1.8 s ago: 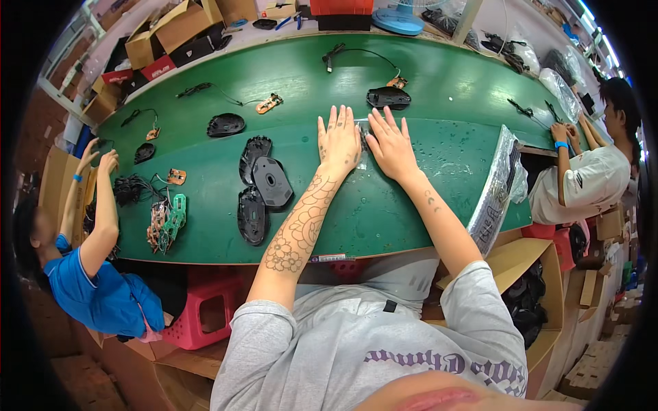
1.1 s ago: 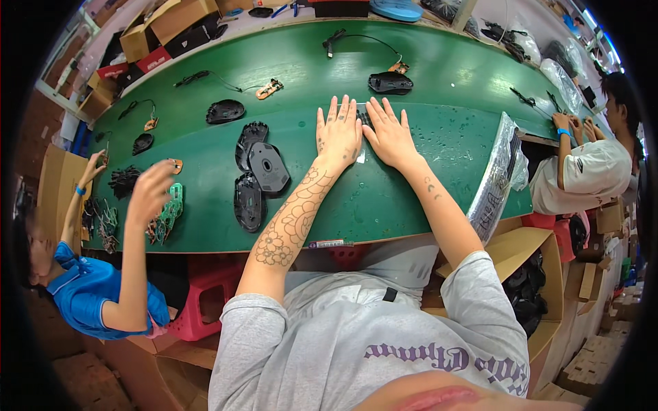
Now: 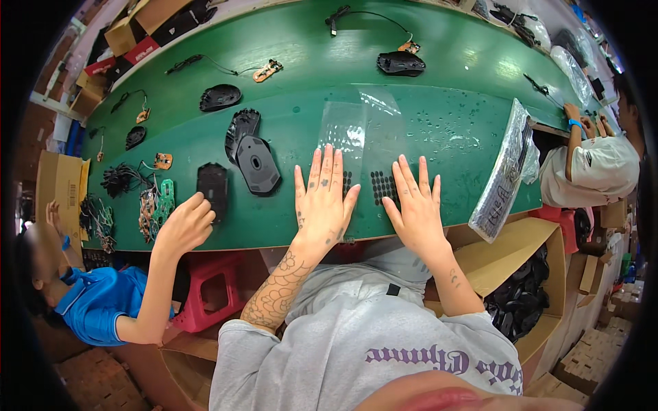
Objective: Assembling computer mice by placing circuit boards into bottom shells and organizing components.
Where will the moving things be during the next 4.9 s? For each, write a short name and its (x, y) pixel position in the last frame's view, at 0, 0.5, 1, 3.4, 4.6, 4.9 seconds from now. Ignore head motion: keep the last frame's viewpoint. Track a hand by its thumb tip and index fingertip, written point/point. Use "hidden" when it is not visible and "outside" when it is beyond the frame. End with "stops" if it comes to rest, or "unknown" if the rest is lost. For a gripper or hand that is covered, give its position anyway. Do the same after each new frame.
clear sheet with long block of black pads: (339, 159) (326, 151) stops
left hand: (356, 189)/(336, 154) (354, 172)/(320, 140) (351, 170)/(321, 140) unknown
right hand: (385, 203)/(397, 168) (383, 228)/(397, 190) (384, 225)/(389, 189) (355, 84)/(356, 83) (357, 86)/(359, 84) (356, 91)/(361, 84)

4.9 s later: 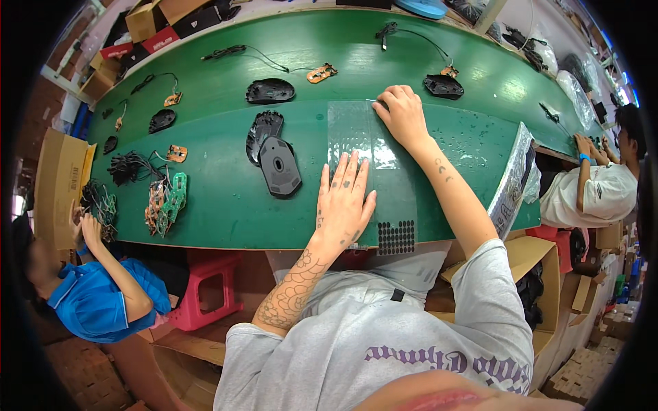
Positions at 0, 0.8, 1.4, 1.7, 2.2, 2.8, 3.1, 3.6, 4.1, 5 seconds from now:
pair of black mouse shells: (273, 156) (273, 156) (273, 156) (273, 156) (273, 156) (223, 145) (203, 128) (213, 157) stops
bunch of black mouse shells: hidden hidden hidden hidden hidden hidden hidden hidden (511, 276) (411, 143)
right hand: (377, 105)/(381, 99) (359, 131)/(377, 103) (349, 124)/(374, 93) (344, 139)/(366, 107) (355, 129)/(371, 99) (447, 182)/(466, 154) (541, 290)/(543, 283) (500, 265)/(513, 284) (503, 268)/(509, 276) (410, 165)/(429, 123)

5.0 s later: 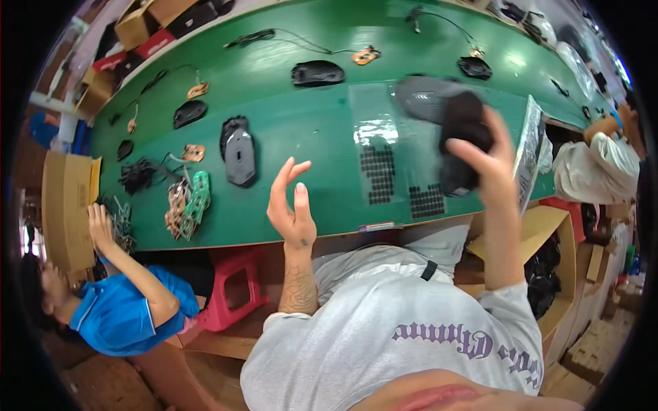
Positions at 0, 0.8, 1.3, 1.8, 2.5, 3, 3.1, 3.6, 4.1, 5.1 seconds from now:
bunch of black mouse shells: (450, 123) (290, 134) (260, 176) stops
bunch of black mouse shells: hidden hidden hidden hidden hidden (541, 250) (546, 252) (572, 201) (277, 134) (273, 151)
left hand: (300, 191)/(289, 162) (296, 178)/(267, 157) (261, 204)/(255, 179) (245, 209)/(238, 188) (243, 208)/(237, 188) (247, 211)/(241, 192) (253, 203)/(246, 186) (271, 213)/(265, 191) (271, 210)/(228, 197) (214, 220)/(183, 211)
right hand: (453, 145)/(464, 104) (293, 159)/(307, 117) (560, 232)/(567, 227) (533, 253)/(548, 233) (539, 253)/(547, 235) (540, 252)/(543, 235) (543, 255)/(548, 239) (564, 207)/(579, 203) (268, 175)/(242, 175) (540, 259)/(555, 252)

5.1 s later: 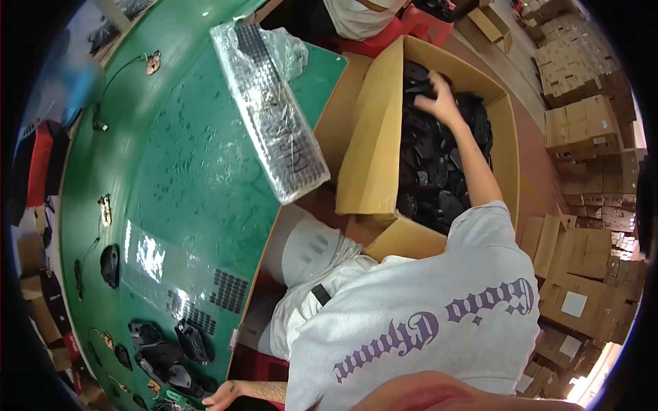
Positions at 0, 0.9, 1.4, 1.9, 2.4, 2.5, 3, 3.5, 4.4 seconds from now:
clear sheet with short block of black pads: (187, 272) (187, 272) (187, 272) (187, 272) (187, 272) (187, 272) (194, 246) (191, 241) (190, 237)
small bunch of black mouse shells: hidden (409, 134) (139, 240) (139, 321) (142, 315) stops
left hand: (204, 405)/outside (203, 403)/(189, 405) (219, 391)/(205, 399) (215, 386)/(202, 392) (213, 397)/(200, 398) (215, 394)/(200, 392) (246, 280)/(215, 272) (247, 278)/(217, 269) unknown
right hand: (419, 99)/(425, 74) (408, 148)/(403, 124) (146, 234)/(115, 227) (129, 329)/(109, 303) (126, 278)/(119, 260) (143, 271)/(137, 258) (235, 265)/(227, 265) (238, 266)/(230, 266) (239, 261)/(232, 260)

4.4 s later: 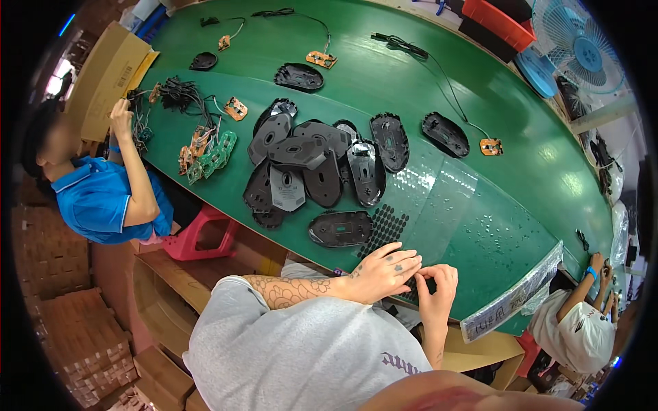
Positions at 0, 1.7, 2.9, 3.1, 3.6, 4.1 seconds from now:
clear sheet with short block of black pads: (436, 226) (422, 230) (421, 213) (431, 208) (431, 194) (443, 197)

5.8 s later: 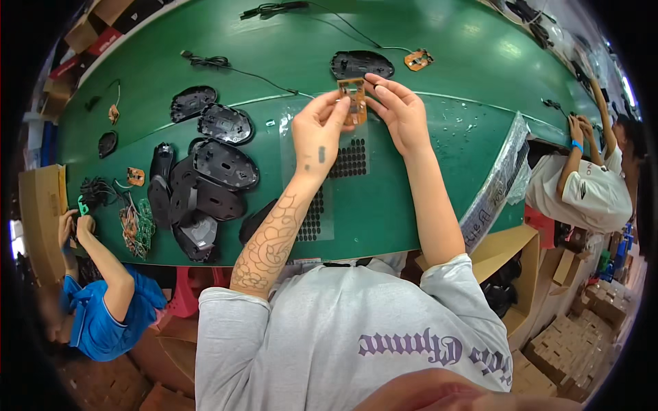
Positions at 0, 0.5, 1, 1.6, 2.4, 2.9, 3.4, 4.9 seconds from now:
orange circuit board with USB cable: (354, 101) (359, 110) (363, 111) (372, 109) (372, 107) (357, 115) stops
left hand: (342, 100)/(342, 92) (353, 114)/(353, 104) (357, 119)/(355, 105) (342, 131)/(343, 117) (346, 148)/(345, 144) (346, 156)/(349, 152) (333, 119)/(331, 113) (331, 114)/(321, 118)
right hand: (380, 88)/(375, 80) (377, 107)/(372, 99) (377, 109)/(374, 101) (387, 105)/(391, 87) (387, 102)/(390, 86) (370, 111)/(377, 93) stops

